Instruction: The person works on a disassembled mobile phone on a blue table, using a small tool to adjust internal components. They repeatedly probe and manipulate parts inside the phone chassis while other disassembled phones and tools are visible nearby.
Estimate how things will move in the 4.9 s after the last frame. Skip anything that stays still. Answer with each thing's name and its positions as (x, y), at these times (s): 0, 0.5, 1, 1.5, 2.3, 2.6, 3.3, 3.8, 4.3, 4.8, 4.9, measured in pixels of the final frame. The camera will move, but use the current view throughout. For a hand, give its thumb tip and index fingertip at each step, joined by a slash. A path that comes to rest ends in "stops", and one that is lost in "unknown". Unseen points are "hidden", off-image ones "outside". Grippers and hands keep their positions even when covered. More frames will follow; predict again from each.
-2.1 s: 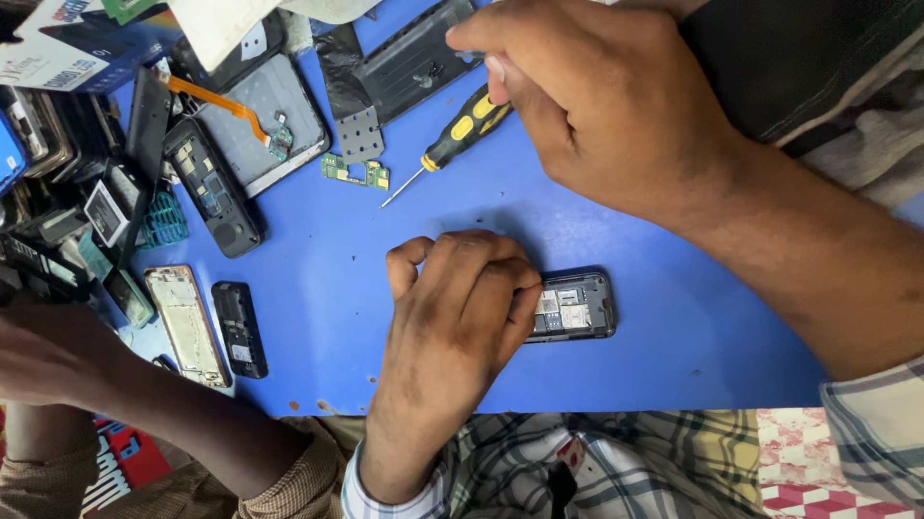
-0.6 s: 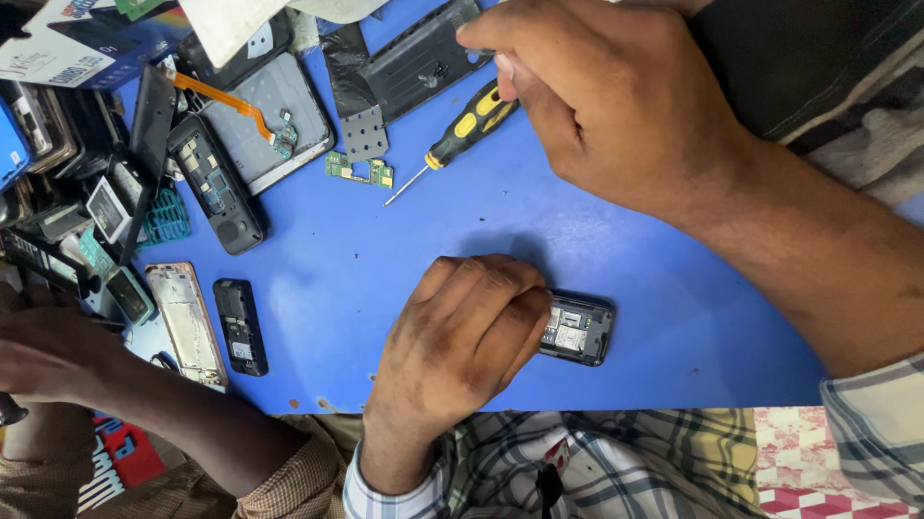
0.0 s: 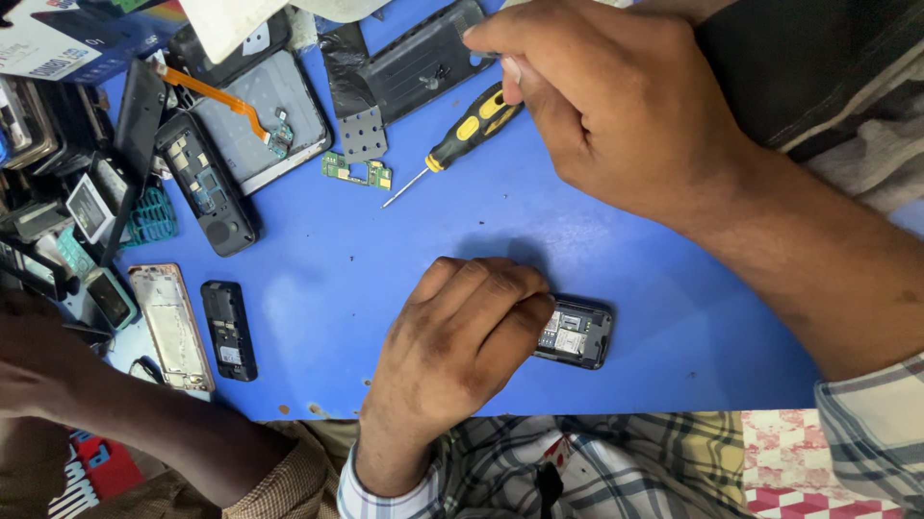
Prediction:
left hand: (540, 323)/(537, 307) (541, 322)/(534, 301) (533, 331)/(536, 307) (531, 331)/(528, 307) (519, 344)/(524, 319) (516, 349)/(522, 330) (536, 363)/(521, 335) (107, 130)/outside (115, 44)/outside outside outside
right hand: (520, 58)/(494, 50) (517, 61)/(491, 44) (512, 61)/(487, 49) (512, 56)/(482, 44) (505, 60)/(476, 49) (492, 75)/(457, 50) (493, 87)/(459, 69) (505, 126)/(461, 108) (515, 137)/(473, 113) (509, 122)/(478, 102) (512, 117)/(478, 99)

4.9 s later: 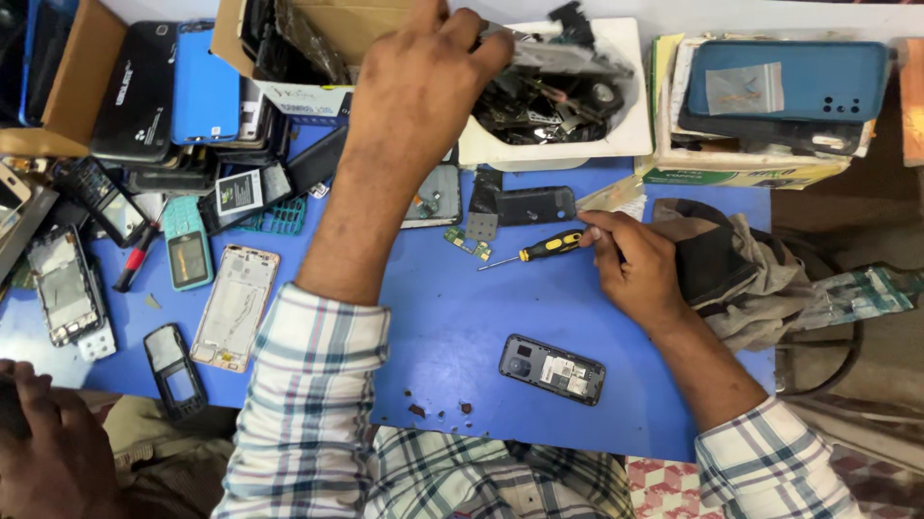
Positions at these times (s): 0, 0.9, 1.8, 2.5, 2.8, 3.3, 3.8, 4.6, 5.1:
silver smartphone mid-frame: (552, 53) (529, 58) (523, 97) (568, 58) (571, 67) (559, 65) (560, 62) (571, 58) (573, 68)
left hand: (474, 66)/(491, 47) (458, 86)/(479, 37) (483, 126)/(481, 110) (566, 98)/(541, 36) (567, 120)/(548, 48) (539, 113)/(552, 26) (541, 137)/(543, 27) (533, 118)/outside (526, 138)/(544, 9)
right hand: (594, 229)/(585, 214) (594, 217)/(581, 203) (591, 216)/(585, 205) (588, 212)/(579, 203) (591, 211)/(579, 203) (585, 212)/(574, 196) (595, 219)/(585, 202) stops

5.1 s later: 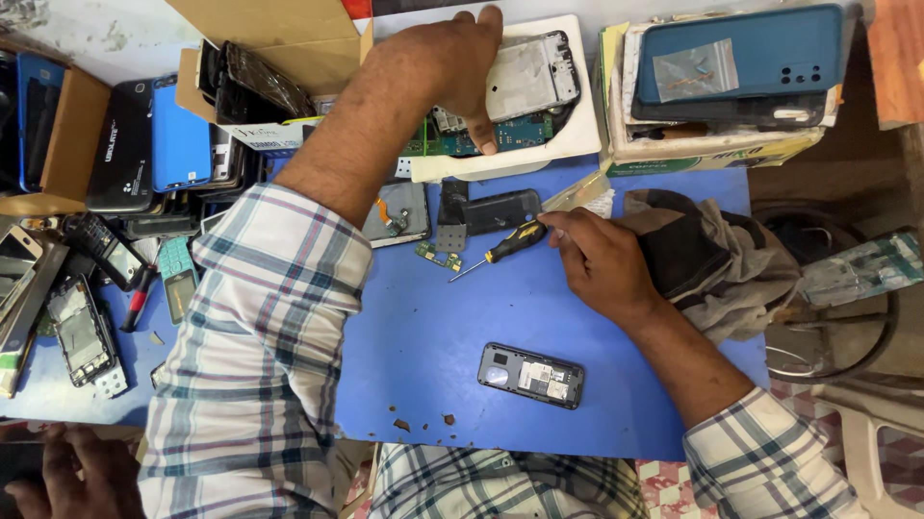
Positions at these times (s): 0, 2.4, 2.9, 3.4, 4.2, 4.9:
right hand: (559, 231)/(544, 213) (550, 223)/(545, 195) (543, 214)/(551, 212) unknown

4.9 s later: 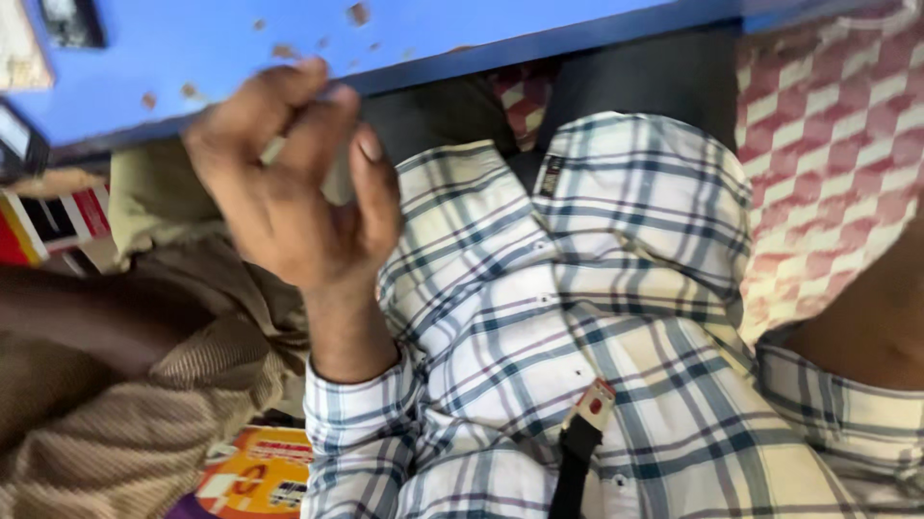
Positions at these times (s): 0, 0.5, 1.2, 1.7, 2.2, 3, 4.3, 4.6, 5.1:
thin white-tipped stick tool: hidden hidden hidden (718, 296) outside outside hidden outside hidden
left hand: (370, 118)/(343, 94) (580, 280)/(557, 256) (578, 291)/(557, 273) (740, 318)/(764, 287) outside outside outside outside outside

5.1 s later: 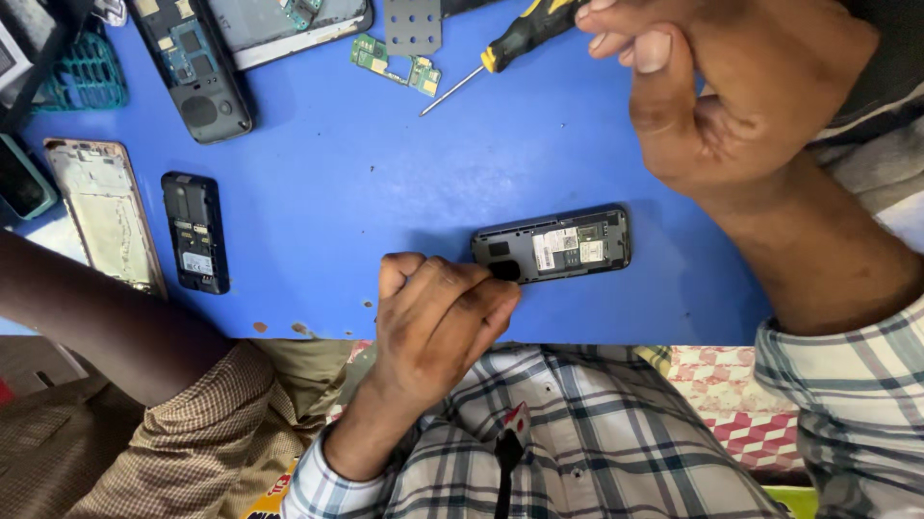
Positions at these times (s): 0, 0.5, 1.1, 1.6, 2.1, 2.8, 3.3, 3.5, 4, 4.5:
dark keypad phone with open back and white label: (552, 245) (545, 242) (552, 247) (552, 244) (553, 250) (562, 267) stops
left hand: (513, 288)/(500, 288) (524, 284)/(514, 276) (519, 303)/(529, 280) (528, 294)/(520, 275) (512, 273)/(497, 247) (558, 168)/(574, 128) (549, 170)/(551, 148) (530, 242)/(528, 223) (511, 268)/(513, 249) (507, 270)/(521, 248)
right hand: (666, 56)/(637, 38) (633, 44)/(609, 41) (629, 37)/(608, 39) (645, 33)/(615, 45) (643, 25)/(620, 34) outside outside outside outside outside

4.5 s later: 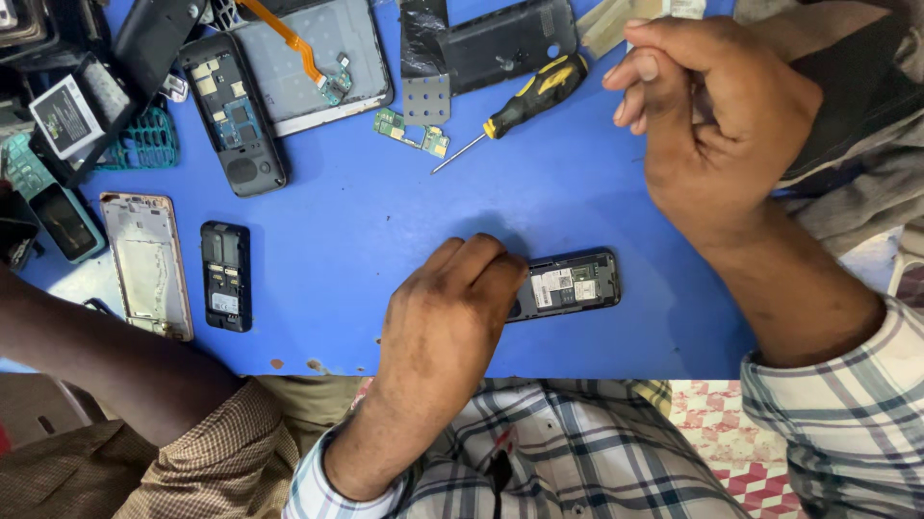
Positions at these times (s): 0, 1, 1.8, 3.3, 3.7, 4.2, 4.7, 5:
left hand: (504, 291)/(515, 272) (528, 344)/(514, 259) (564, 340)/(553, 263) (534, 249)/(542, 236) (553, 273)/(553, 261) stops

